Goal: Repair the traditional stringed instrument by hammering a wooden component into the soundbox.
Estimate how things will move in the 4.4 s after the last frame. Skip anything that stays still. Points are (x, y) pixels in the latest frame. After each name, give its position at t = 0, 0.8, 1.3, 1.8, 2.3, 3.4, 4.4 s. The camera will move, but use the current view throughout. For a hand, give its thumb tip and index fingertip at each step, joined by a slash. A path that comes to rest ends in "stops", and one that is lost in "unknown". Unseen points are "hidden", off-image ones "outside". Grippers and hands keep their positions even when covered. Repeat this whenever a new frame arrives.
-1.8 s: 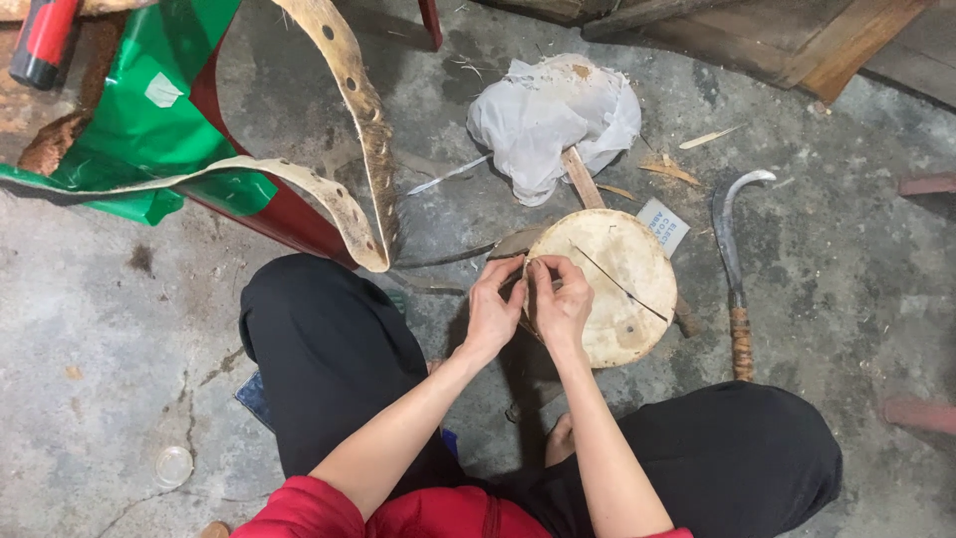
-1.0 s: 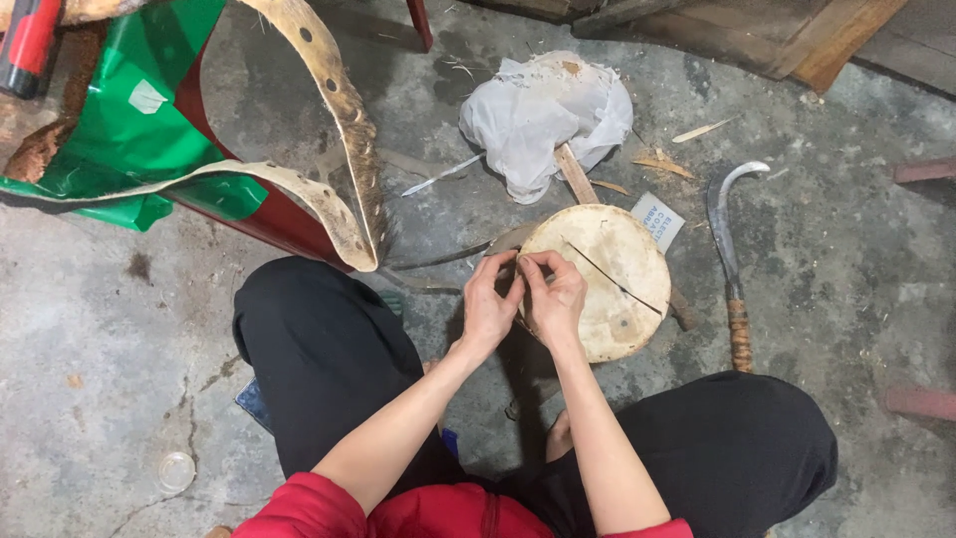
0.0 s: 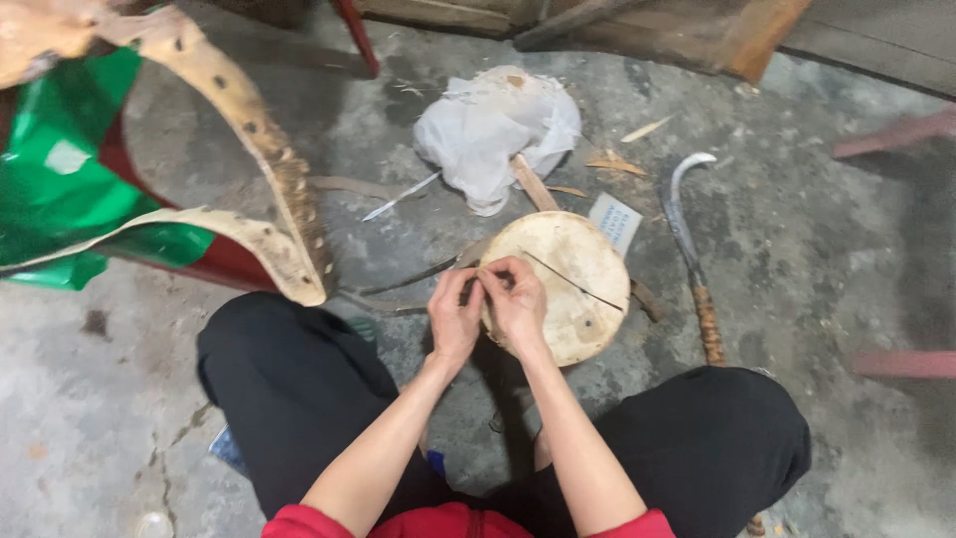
wooden-handled claw hammer: (645, 299) (645, 299) (610, 347) (693, 361) (489, 400) (488, 382) (508, 377)
right hand: (484, 270)/(486, 270) (612, 357)/(618, 354) (584, 354)/(603, 354) (675, 333)/(704, 345) (509, 407)/(513, 388) (498, 400)/(506, 371) (505, 406)/(518, 369)

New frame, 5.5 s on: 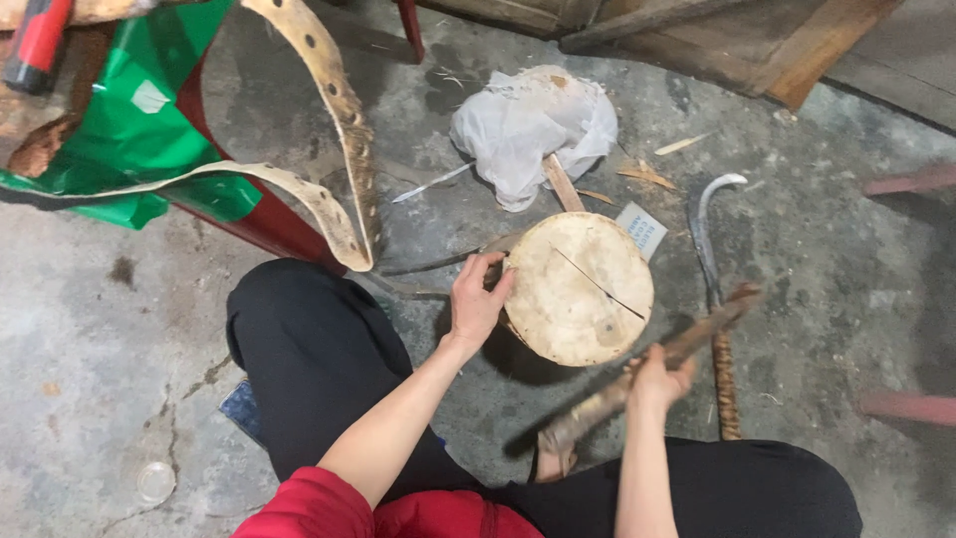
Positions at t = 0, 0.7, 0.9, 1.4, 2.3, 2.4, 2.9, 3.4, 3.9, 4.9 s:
wooden-handled claw hammer: (651, 369) (544, 401) stops
right hand: (658, 348)/(679, 345) (543, 284)/(536, 266) (508, 268)/(510, 258) (514, 259)/(511, 256) (514, 260)/(512, 260) (512, 260)/(511, 260) (520, 263)/(520, 258) (522, 263)/(522, 258) (524, 263)/(526, 256) (520, 266)/(519, 266)

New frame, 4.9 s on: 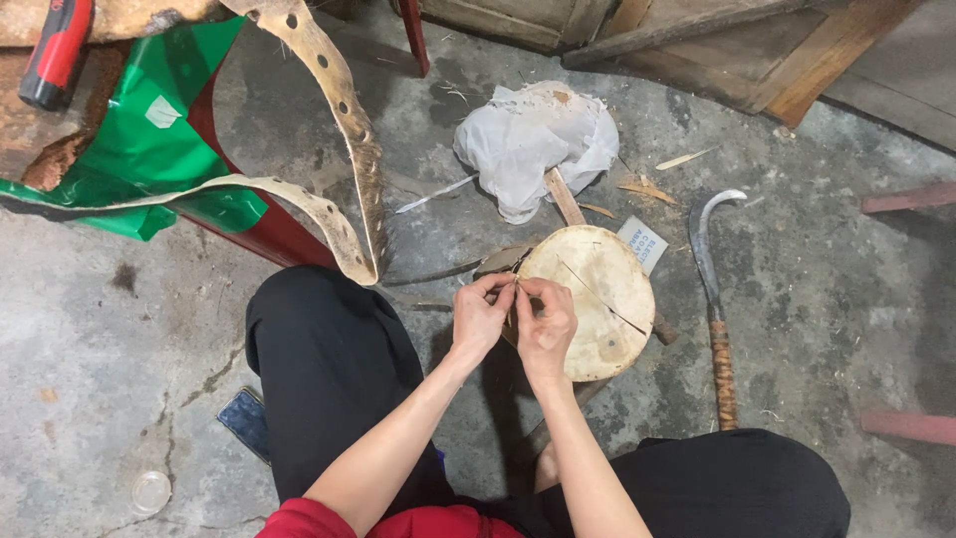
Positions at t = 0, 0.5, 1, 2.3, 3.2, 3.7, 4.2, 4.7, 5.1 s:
left hand: (511, 289)/(517, 279) (484, 283)/(492, 269) (499, 291)/(505, 275) (509, 291)/(506, 276) (507, 285)/(505, 287) stops
right hand: (521, 289)/(521, 288) (521, 285)/(522, 283) (515, 287)/(515, 282) (508, 285)/(507, 282) (509, 287)/(510, 283) (509, 282)/(509, 279) (507, 283)/(509, 281) (738, 355)/(721, 343) (626, 388)/(629, 395)

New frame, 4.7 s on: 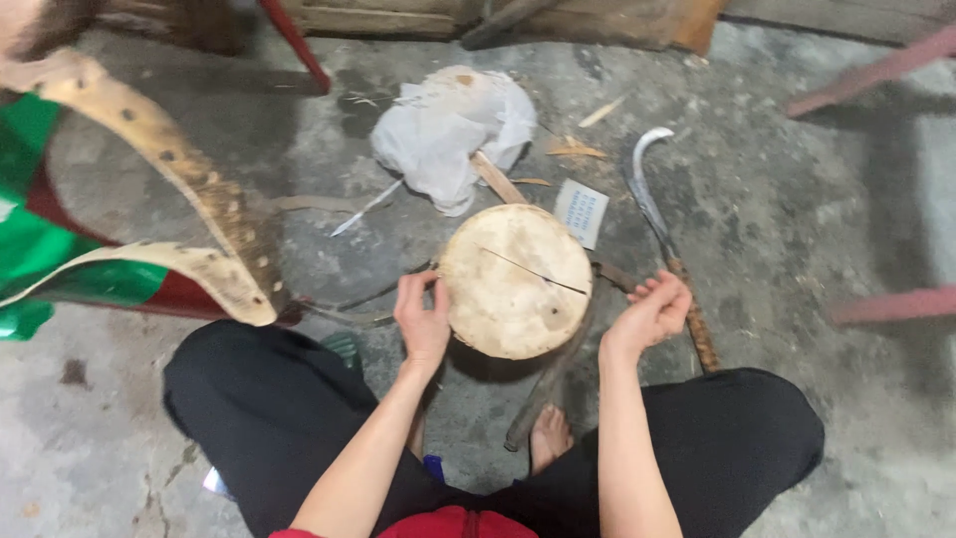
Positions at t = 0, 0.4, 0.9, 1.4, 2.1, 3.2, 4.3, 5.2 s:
right hand: (676, 284)/(659, 277) (596, 344)/(601, 350) (578, 281)/(597, 259) (587, 277)/(594, 257) (594, 277)/(596, 259) (607, 285)/(598, 268) (655, 311)/(640, 292) (436, 277)/(436, 269)

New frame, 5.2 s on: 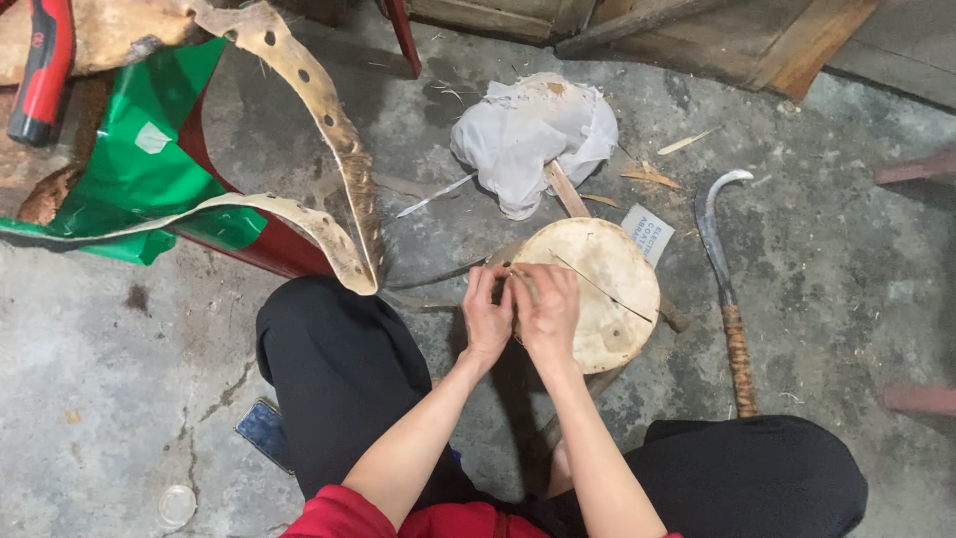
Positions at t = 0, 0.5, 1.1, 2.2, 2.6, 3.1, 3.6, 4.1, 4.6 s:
left hand: (508, 282)/(508, 277) (506, 287)/(506, 282) (507, 281)/(506, 278) (511, 283)/(511, 279) (513, 285)/(515, 278) (524, 299)/(508, 270) stops
right hand: (511, 278)/(514, 270) (651, 317)/(628, 316) (648, 320)/(641, 324) (516, 287)/(521, 278) stops

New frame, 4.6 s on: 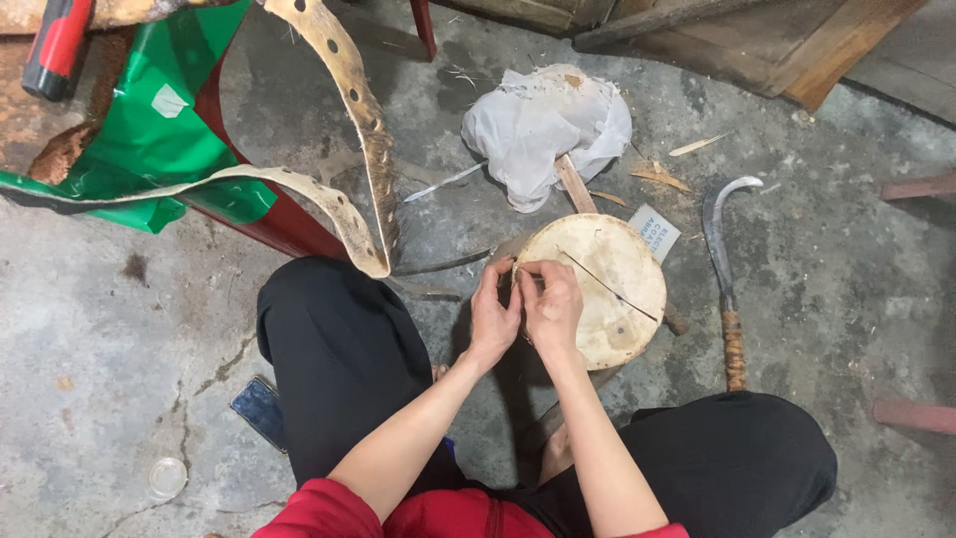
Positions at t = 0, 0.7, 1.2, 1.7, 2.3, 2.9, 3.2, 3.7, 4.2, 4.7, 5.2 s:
wooden-handled claw hammer: (599, 377) (599, 377) (599, 377) (599, 377) (599, 377) (634, 377) (721, 393) (574, 418) (542, 410) (546, 405) (546, 401)
right hand: (523, 274)/(522, 273) (523, 271)/(522, 271) (520, 271)/(520, 272) (521, 274)/(520, 265) (744, 329)/(747, 317) (616, 348)/(635, 361) (698, 346)/(699, 349) (554, 393)/(555, 395) (533, 384)/(539, 395) (542, 380)/(536, 386) (541, 381)/(545, 401)

